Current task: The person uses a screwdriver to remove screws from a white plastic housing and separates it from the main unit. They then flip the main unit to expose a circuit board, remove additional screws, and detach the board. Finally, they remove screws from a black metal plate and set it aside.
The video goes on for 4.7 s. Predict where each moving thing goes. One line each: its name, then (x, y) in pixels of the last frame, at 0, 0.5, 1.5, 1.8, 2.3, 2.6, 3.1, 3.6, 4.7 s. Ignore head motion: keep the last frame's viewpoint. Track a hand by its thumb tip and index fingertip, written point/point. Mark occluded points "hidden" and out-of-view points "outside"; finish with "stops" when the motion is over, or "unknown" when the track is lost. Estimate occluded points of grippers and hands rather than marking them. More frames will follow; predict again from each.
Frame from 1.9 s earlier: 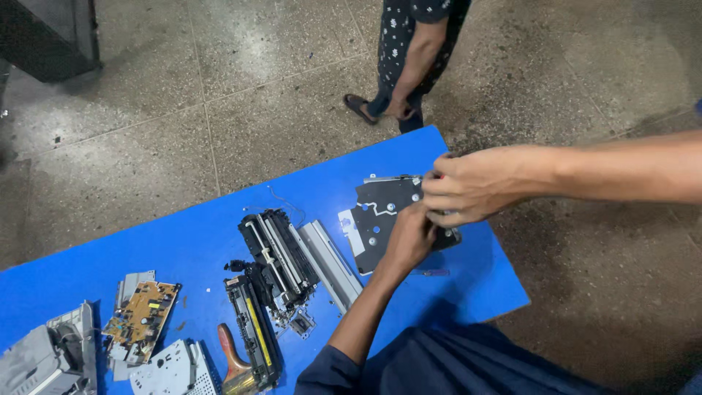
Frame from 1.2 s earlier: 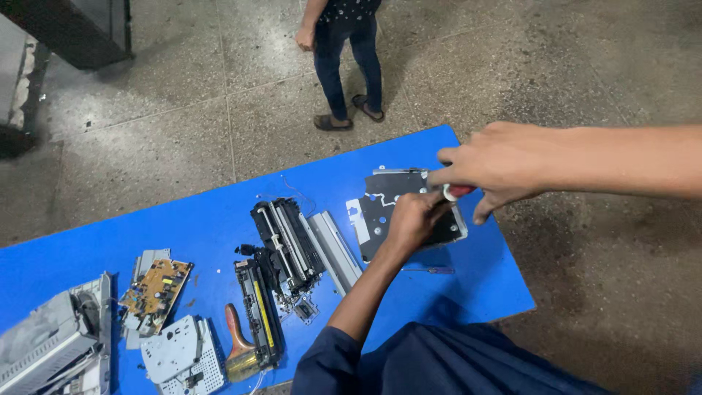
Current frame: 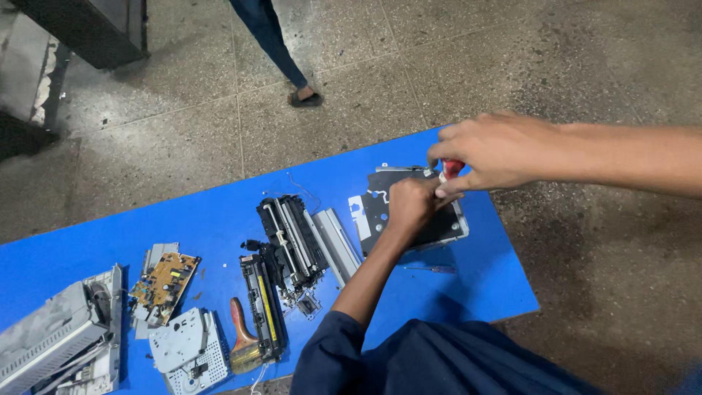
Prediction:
red-handled screwdriver: (448, 176) (448, 180) (516, 239) (460, 321) (472, 306) (468, 302) (466, 304) (467, 304) (482, 313)
metal chassis with black plate: (406, 212) (405, 210) (401, 213) (401, 213) (389, 209) (389, 209) (394, 209) (397, 208) (407, 215)
left hand: (457, 197)/(441, 190) (449, 198)/(448, 185) (348, 268)/(357, 268) (373, 297)/(370, 303) (441, 261)/(433, 232) (441, 246)/(436, 232) (442, 243)/(437, 233) (443, 243)/(437, 234) (446, 252)/(444, 248)
right hand: (447, 193)/(437, 164) (456, 203)/(437, 167) (564, 237)/(554, 223) (483, 337)/(472, 306) (487, 329)/(479, 302) (482, 324)/(478, 297) (479, 326)/(473, 298) (479, 325)/(474, 298) (484, 294)/(486, 283)

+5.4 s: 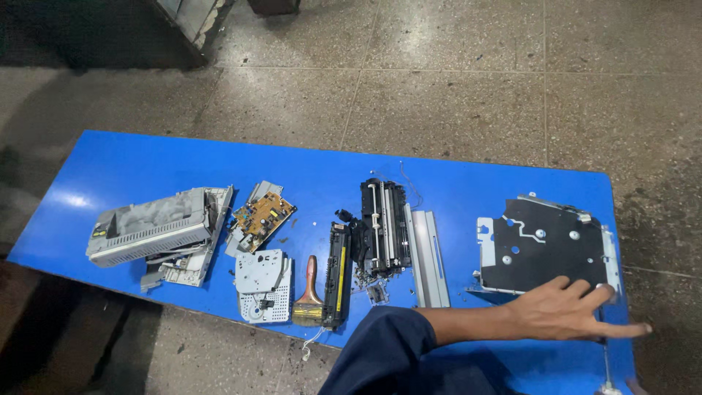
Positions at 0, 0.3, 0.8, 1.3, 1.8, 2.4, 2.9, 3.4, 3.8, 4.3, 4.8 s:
red-handled screwdriver: (608, 379) (615, 381) (616, 387) (618, 378) (612, 377) (620, 376) (619, 367) (614, 352) (621, 352) (592, 348) (573, 295)
metal chassis with black plate: (547, 248) (546, 245) (552, 250) (549, 246) (552, 246) (554, 249) (558, 242) (558, 242) (558, 242) (523, 214) (482, 214)
left hand: (597, 335)/(617, 325) (595, 321)/(597, 315) (607, 351)/(609, 327) (605, 346)/(615, 327) (605, 337)/(612, 323) (607, 343)/(615, 320) (620, 352)/(607, 333) (606, 307)/(612, 301) (610, 304)/(608, 305) (572, 271)/(567, 244) (486, 222)/(481, 197)
right hand: (619, 353)/(628, 340) (634, 359)/(642, 344) (613, 363)/(623, 346) (617, 365)/(627, 346) (622, 383)/(634, 360) outside/(659, 382) outside/(629, 384) outside/(658, 384) outside/(647, 384) (586, 367)/(604, 345) (561, 310)/(582, 292)

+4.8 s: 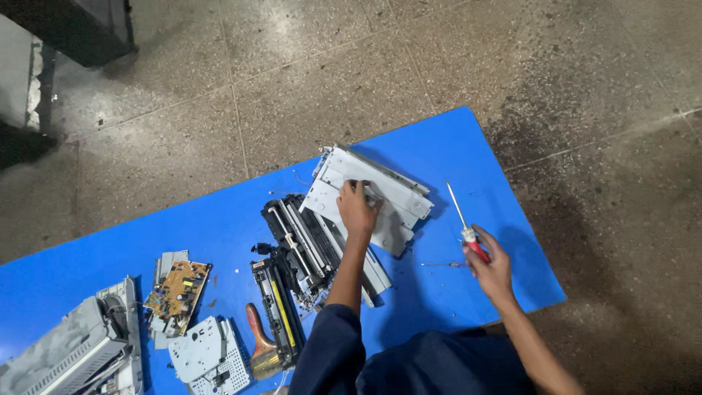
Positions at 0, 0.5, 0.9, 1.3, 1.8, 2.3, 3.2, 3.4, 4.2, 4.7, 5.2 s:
red-handled screwdriver: (468, 234) (428, 243) (442, 254) (474, 260) (529, 262) (482, 275) (493, 272) (493, 272) (493, 272) (495, 274) (488, 254)
metal chassis with black plate: (369, 200) (371, 204) (372, 207) (431, 236) (390, 229) (391, 219) (395, 221) stops
left hand: (379, 203)/(364, 183) (335, 172)/(330, 164) (379, 191)/(374, 181) (417, 216)/(407, 208) (411, 217)/(406, 208) (437, 221)/(439, 217) (452, 230)/(440, 219) (453, 230)/(441, 215) (454, 230)/(445, 217) (453, 229)/(444, 215) (454, 224)/(447, 221)
right hand: (464, 252)/(474, 228) (428, 260)/(431, 235) (443, 274)/(447, 247) (476, 275)/(480, 250) (512, 260)/(524, 259) (480, 290)/(480, 273) (500, 288)/(495, 262) (502, 286)/(494, 261) (505, 285)/(494, 265) (511, 280)/(491, 269) (487, 258)/(479, 256)

